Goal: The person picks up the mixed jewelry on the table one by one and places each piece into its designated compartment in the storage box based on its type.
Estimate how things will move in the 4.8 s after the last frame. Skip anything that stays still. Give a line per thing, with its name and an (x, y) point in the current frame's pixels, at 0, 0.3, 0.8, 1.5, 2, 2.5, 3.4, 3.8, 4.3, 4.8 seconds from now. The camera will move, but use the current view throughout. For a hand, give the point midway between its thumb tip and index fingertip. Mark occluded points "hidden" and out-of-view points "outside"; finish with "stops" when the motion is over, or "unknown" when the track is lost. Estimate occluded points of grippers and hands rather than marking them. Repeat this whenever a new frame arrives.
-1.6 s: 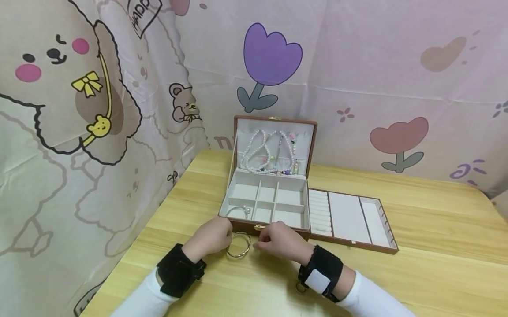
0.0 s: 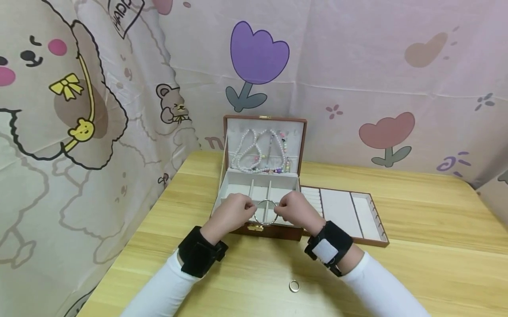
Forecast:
twisted metal bangle: (265, 212) (277, 207) (279, 215) stops
small metal ring: (294, 286) (294, 286) (294, 286) (294, 286) (294, 286) (294, 286) (315, 244) (324, 225) (318, 220) (318, 220)
left hand: (247, 213) (220, 202) (212, 203) (211, 205) (211, 204) (249, 208) (296, 233) (298, 225) (298, 211) (295, 218)
right hand: (277, 215) (287, 208) (286, 212) (282, 215) (281, 225) (293, 276) (303, 282) (316, 230) stops

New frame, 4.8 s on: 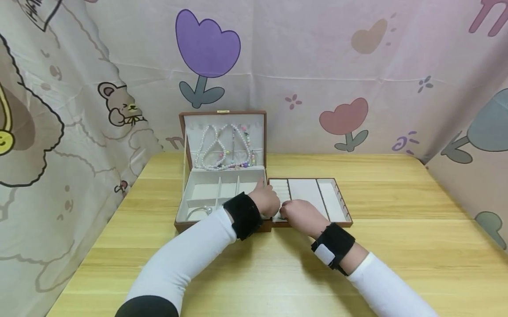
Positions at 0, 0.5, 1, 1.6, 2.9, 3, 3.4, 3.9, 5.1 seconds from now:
small metal ring: (283, 213) (282, 216) hidden hidden (193, 212) stops
jewelry box insert tray: (310, 202) (310, 202) (310, 202) (308, 202) (269, 194) (255, 196) (225, 196) stops
left hand: (263, 213) (265, 214) (270, 224) (275, 223) (217, 216) (202, 220) (173, 222) (172, 218) (171, 149)
right hand: (284, 219) (279, 222) (336, 209) (346, 218) (311, 211) (297, 210) (265, 211) (263, 208) (269, 148)

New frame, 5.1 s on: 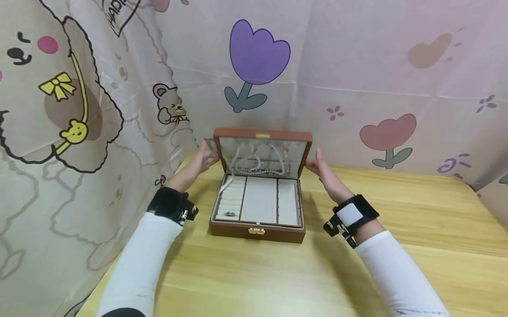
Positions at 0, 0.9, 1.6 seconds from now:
brown jewelry box lid: (262, 154) (261, 197) (262, 196)
left hand: (208, 149) (222, 205) (252, 217)

